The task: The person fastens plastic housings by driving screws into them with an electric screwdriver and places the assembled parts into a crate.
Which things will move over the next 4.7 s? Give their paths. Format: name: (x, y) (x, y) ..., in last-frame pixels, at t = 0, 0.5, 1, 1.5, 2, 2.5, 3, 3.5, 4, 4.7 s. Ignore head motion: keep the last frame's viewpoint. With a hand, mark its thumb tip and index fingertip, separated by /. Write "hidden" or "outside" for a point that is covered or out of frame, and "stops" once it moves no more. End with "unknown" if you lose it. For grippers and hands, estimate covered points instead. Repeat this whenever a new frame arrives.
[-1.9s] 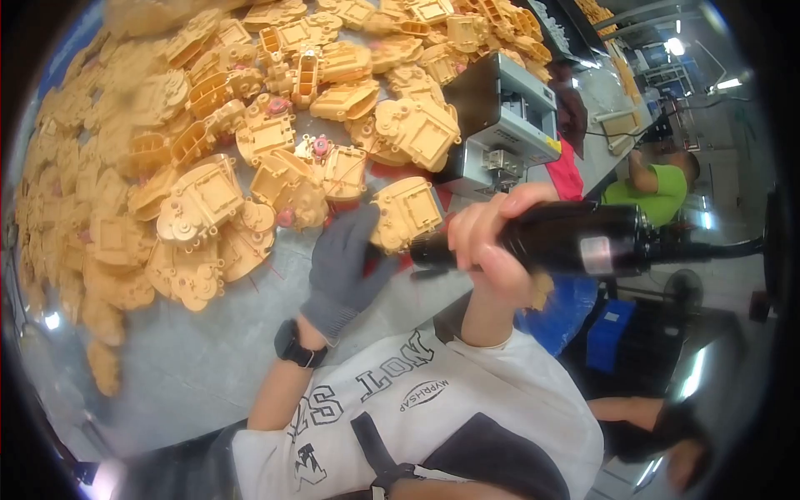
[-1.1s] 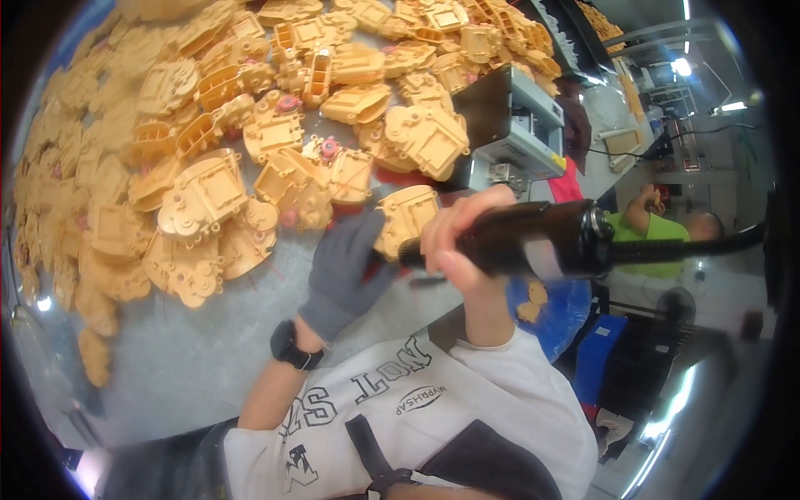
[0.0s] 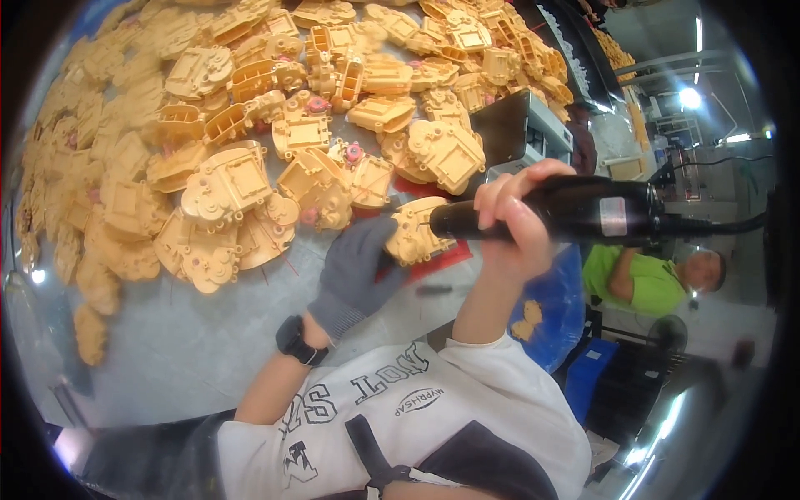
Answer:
black electric screwdriver: (559, 210) (539, 197) (555, 251) (544, 251) (544, 250) (543, 202) (530, 185) (515, 178) (533, 185) outside
left hand: (400, 269)/(389, 222) (404, 271)/(391, 220) (394, 260)/(387, 237) (390, 264)/(388, 246) (394, 272)/(395, 248) (402, 267)/(386, 216) (402, 266)/(387, 217) stops
right hand: (516, 206)/(538, 163) (492, 186)/(517, 151) (516, 261)/(553, 207) (523, 264)/(547, 212) (521, 261)/(542, 211) (498, 200)/(523, 158) (476, 184)/(501, 143) (454, 180)/(480, 143) (491, 185)/(511, 154) outside

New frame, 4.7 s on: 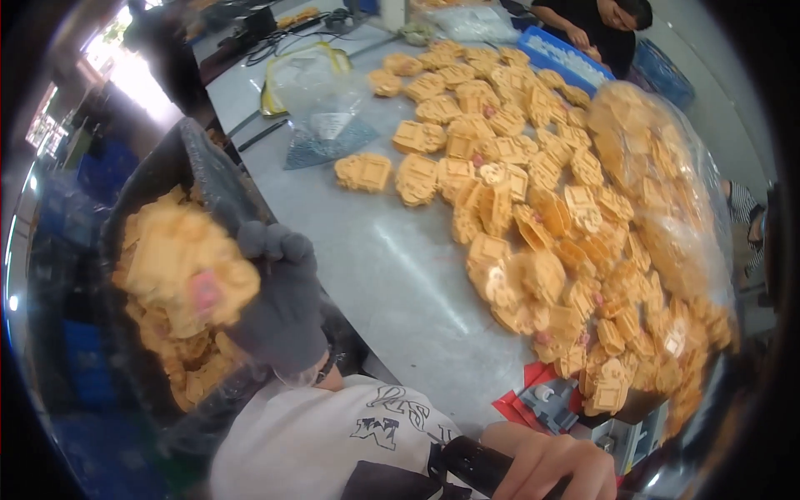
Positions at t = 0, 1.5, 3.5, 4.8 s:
black electric screwdriver: (506, 475) (557, 428) (562, 463) (632, 495)
tan plastic housing: hidden hidden (516, 335) (553, 416)
left hand: (208, 276)/(229, 218) (459, 242)/(455, 204) (511, 350)/(530, 308) (537, 427)/(577, 413)
right hand: (598, 477)/(585, 486) (547, 403)/(567, 406) (558, 438)/(583, 453) (639, 473)/(649, 482)

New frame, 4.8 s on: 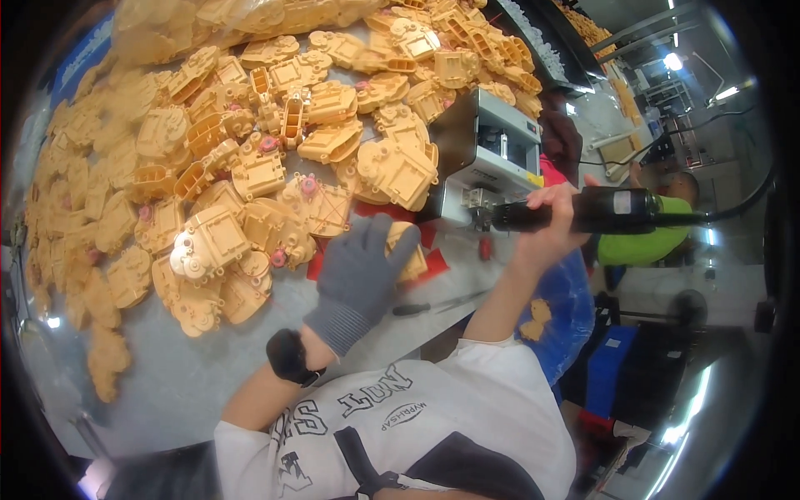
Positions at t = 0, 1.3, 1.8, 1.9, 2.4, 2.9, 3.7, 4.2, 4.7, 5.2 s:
black electric screwdriver: (585, 210) (515, 245) (510, 241) (531, 252) (558, 260) (467, 306) (465, 297) (478, 295) (482, 296) (471, 295)
tan plastic housing: (400, 250) (381, 255) stops
left hand: (400, 283)/(407, 229) (369, 307)/(360, 272) (369, 304)/(361, 262) (368, 300)/(360, 257) (367, 301)/(361, 260) (374, 302)/(360, 260) (382, 294)/(363, 258) stops
right hand: (560, 188)/(586, 174) (472, 242)/(508, 197) (474, 249)/(504, 206) (522, 250)/(549, 209) (549, 258)/(573, 215) (440, 329)/(476, 262) (440, 311)/(478, 249) (460, 309)/(493, 246) (464, 310)/(496, 246) (450, 307)/(485, 244)

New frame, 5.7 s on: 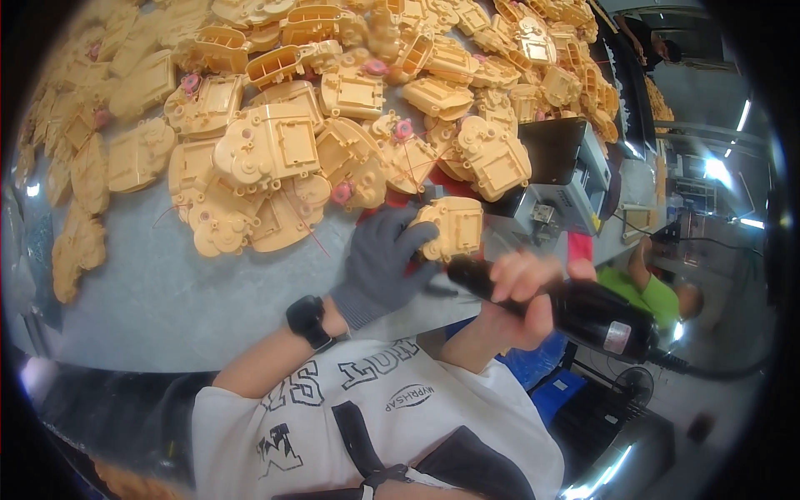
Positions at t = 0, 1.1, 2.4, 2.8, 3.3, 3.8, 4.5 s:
black electric screwdriver: (560, 305) (561, 292) (604, 266) (588, 220) (579, 198) (548, 193) hidden
tan plastic housing: (449, 229) (447, 229) (443, 224) (444, 229) (444, 232) (448, 225) (127, 434)
left hand: (431, 266)/(431, 228) (429, 267)/(431, 227) (421, 259)/(418, 211) (423, 262)/(419, 212) (420, 266)/(420, 215) (438, 250)/(429, 203) (150, 460)/(140, 443)
right hand: (543, 309)/(581, 261) (508, 273)/(558, 245) (571, 254)/(608, 211) (543, 199)/(575, 168) (525, 183)/(555, 151) (551, 179)/(552, 170) (673, 262)/(681, 230)

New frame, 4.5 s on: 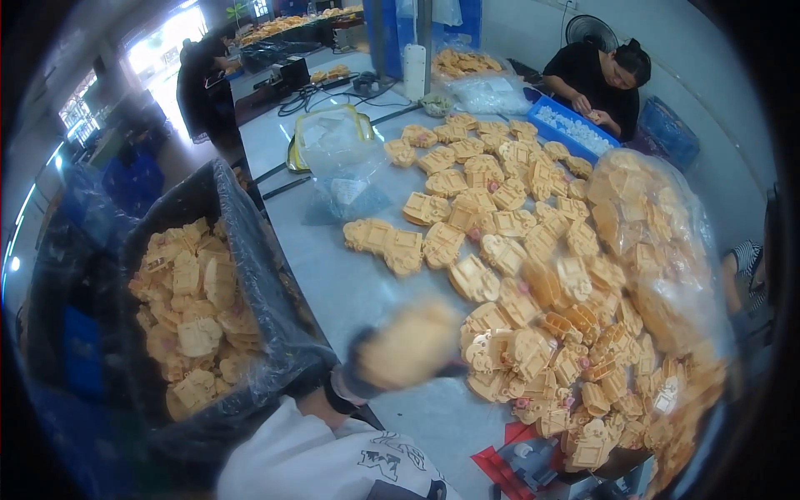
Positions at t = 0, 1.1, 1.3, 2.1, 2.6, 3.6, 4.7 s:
tan plastic housing: (402, 251) (440, 281) (549, 450) (544, 466) (540, 462) stops
left hand: (383, 358)/(408, 353) (422, 301)/(417, 274) (507, 442)/(530, 440) (509, 475)/(550, 461) (496, 467)/(530, 448) stops

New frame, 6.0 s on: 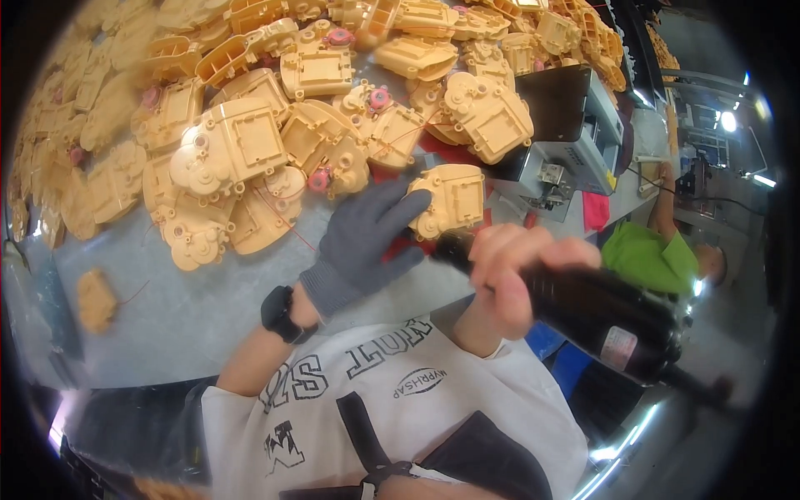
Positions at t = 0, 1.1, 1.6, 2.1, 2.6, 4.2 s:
black electric screwdriver: (569, 304) (564, 265) (638, 218) (605, 237) (589, 193) (619, 244)
left hand: (414, 252)/(424, 193) (422, 243)/(431, 186) (414, 243)/(415, 190) (418, 240)/(412, 181) (419, 243)/(412, 183) (195, 345)/(146, 292)
right hand: (505, 277)/(563, 243) (514, 247)/(569, 206) (625, 198)/(649, 192) (576, 215)/(627, 162) (548, 170)/(589, 120) (641, 234)/(648, 207)

